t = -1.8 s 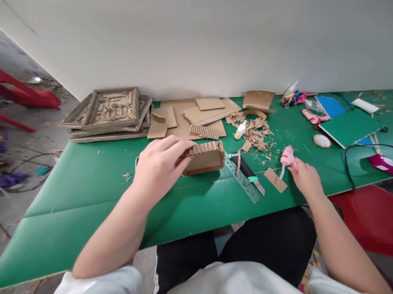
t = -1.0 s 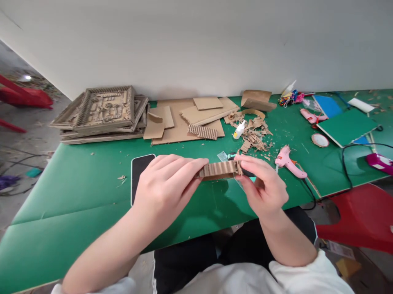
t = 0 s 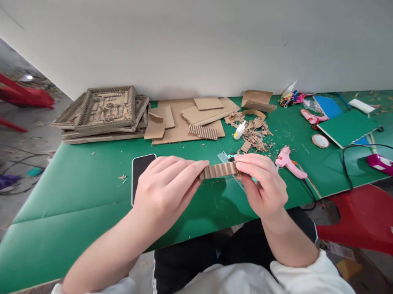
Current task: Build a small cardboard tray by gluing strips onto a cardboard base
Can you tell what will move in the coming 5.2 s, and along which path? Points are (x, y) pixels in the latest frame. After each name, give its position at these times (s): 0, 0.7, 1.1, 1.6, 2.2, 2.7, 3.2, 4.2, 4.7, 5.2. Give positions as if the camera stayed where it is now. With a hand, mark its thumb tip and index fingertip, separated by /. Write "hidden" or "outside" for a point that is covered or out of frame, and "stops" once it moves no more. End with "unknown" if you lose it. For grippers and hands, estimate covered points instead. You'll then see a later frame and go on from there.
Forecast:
cardboard tray with corrugated rim: (204, 172) (208, 174) (208, 174) (208, 173) (209, 166) (213, 163) (210, 162) (209, 163) (213, 171) (211, 169)
left hand: (196, 174)/(207, 166) (198, 174)/(211, 168) (198, 175)/(212, 169) (199, 175)/(212, 170) (202, 166)/(211, 165) (208, 173)/(218, 170) (206, 175)/(217, 172) (205, 175)/(216, 173) (206, 171)/(216, 168) (205, 168)/(214, 165)
right hand: (239, 174)/(235, 167) (244, 175)/(237, 169) (245, 175)/(238, 170) (244, 175)/(238, 171) (256, 169)/(261, 161) (249, 180)/(248, 176) (250, 181)/(247, 177) (236, 186)/(244, 177) (247, 186)/(240, 172) (243, 175)/(238, 167)

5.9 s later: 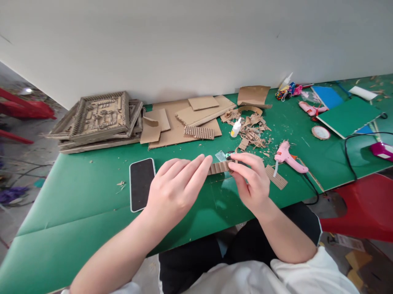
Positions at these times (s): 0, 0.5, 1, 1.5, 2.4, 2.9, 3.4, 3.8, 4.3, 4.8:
cardboard tray with corrugated rim: (214, 168) (191, 178) (190, 177) (193, 179) (198, 180) stops
pink hot glue gun: (289, 156) (289, 156) (289, 156) (297, 154) (294, 160) (287, 144) (294, 146) (307, 153) (309, 159) (293, 146)
left hand: (201, 172)/(213, 161) (208, 176)/(228, 176) (205, 176)/(225, 176) (213, 180)/(228, 181) (222, 189)/(237, 190) (220, 188)/(236, 190) (218, 187)/(235, 190) stops
right hand: (234, 172)/(227, 166) (232, 174)/(224, 169) (288, 161)/(292, 151) (302, 164)/(300, 158) (321, 182)/(320, 200) (290, 152)/(291, 162) (293, 156)/(293, 155) (311, 153)/(306, 163) (316, 151)/(315, 153) (288, 147)/(292, 145)

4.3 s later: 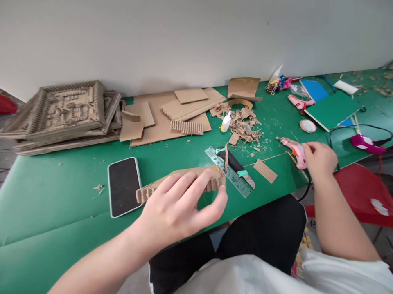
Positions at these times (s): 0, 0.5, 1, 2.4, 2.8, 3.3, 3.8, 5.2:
pink hot glue gun: (297, 152) (282, 140) (283, 140) (301, 149) stops
thin cardboard scrap strip: (226, 158) (226, 158) (226, 158) (277, 164) (277, 160) (274, 153) (259, 149) (268, 153)
left hand: (202, 187)/(222, 190) (203, 186)/(220, 189) (202, 185)/(221, 189) (204, 186)/(222, 191) (205, 187)/(222, 190) (203, 187)/(221, 191) (205, 186)/(222, 189) (210, 191)/(215, 179)
right hand: (303, 144)/(302, 146) (277, 141)/(281, 138) (279, 139)/(282, 138) (277, 146)/(278, 143) (275, 145)/(274, 142) (272, 144)/(270, 140) (258, 146)/(257, 142) (224, 191)/(220, 183)

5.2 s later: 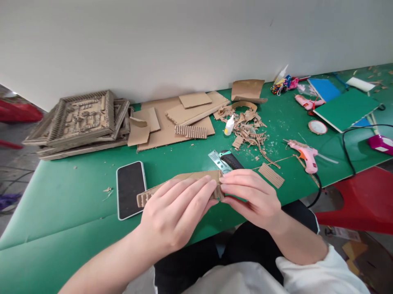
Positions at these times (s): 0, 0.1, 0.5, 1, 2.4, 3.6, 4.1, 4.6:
left hand: (211, 198)/(215, 186) (211, 198)/(216, 188) (211, 197)/(215, 189) (212, 197)/(217, 189) (204, 195)/(218, 198) (204, 197)/(221, 201) (205, 198)/(222, 202) (210, 197)/(213, 198)

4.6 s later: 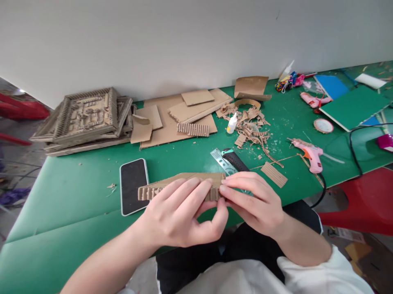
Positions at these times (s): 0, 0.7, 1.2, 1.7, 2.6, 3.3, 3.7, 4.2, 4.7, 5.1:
cardboard tray with corrugated rim: (182, 185) (182, 185) (181, 185) (179, 187) (179, 188) (178, 187) (178, 188) (177, 189) (175, 189) (169, 191)
left hand: (213, 195)/(215, 196) (211, 196)/(215, 201) (208, 195)/(219, 202) (203, 191)/(212, 197) (210, 197)/(215, 196) (209, 197)/(208, 191) (209, 200)/(212, 195) (206, 201)/(209, 200) (207, 193)/(207, 189) (204, 194)/(206, 186)
right hand: (229, 200)/(219, 191) (226, 203)/(216, 186) (227, 201)/(221, 189) (228, 201)/(223, 201) (226, 197)/(220, 191) (224, 198)/(218, 191) (225, 199)/(216, 192) (224, 200)/(216, 192) (229, 200)/(225, 188) (212, 198)/(208, 201)

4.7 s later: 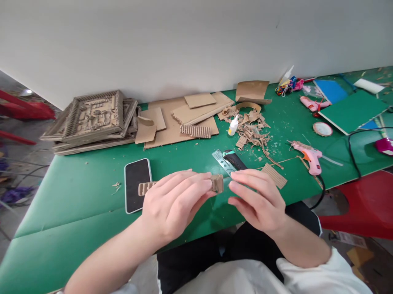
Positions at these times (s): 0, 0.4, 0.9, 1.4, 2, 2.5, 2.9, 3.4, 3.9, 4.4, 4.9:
cardboard tray with corrugated rim: (181, 185) (176, 187) (174, 184) (173, 187) (174, 187) (175, 187) stops
left hand: (210, 190)/(211, 186) (208, 191)/(209, 183) (205, 185)/(204, 174) (208, 185)/(210, 174) (206, 185)/(211, 174) (209, 187)/(218, 172) (206, 187)/(217, 171) (207, 188)/(219, 172) (208, 189)/(222, 175) (208, 189)/(217, 176) (210, 190)/(218, 176)
right hand: (230, 197)/(227, 185) (216, 194)/(211, 196) (249, 187)/(250, 183) (207, 176)/(201, 180) (221, 173)/(217, 173) (219, 176)/(215, 180) (218, 173)/(215, 178) (224, 170)/(221, 176) (231, 163)/(226, 168) (222, 178)/(213, 183) (223, 172)/(220, 176)

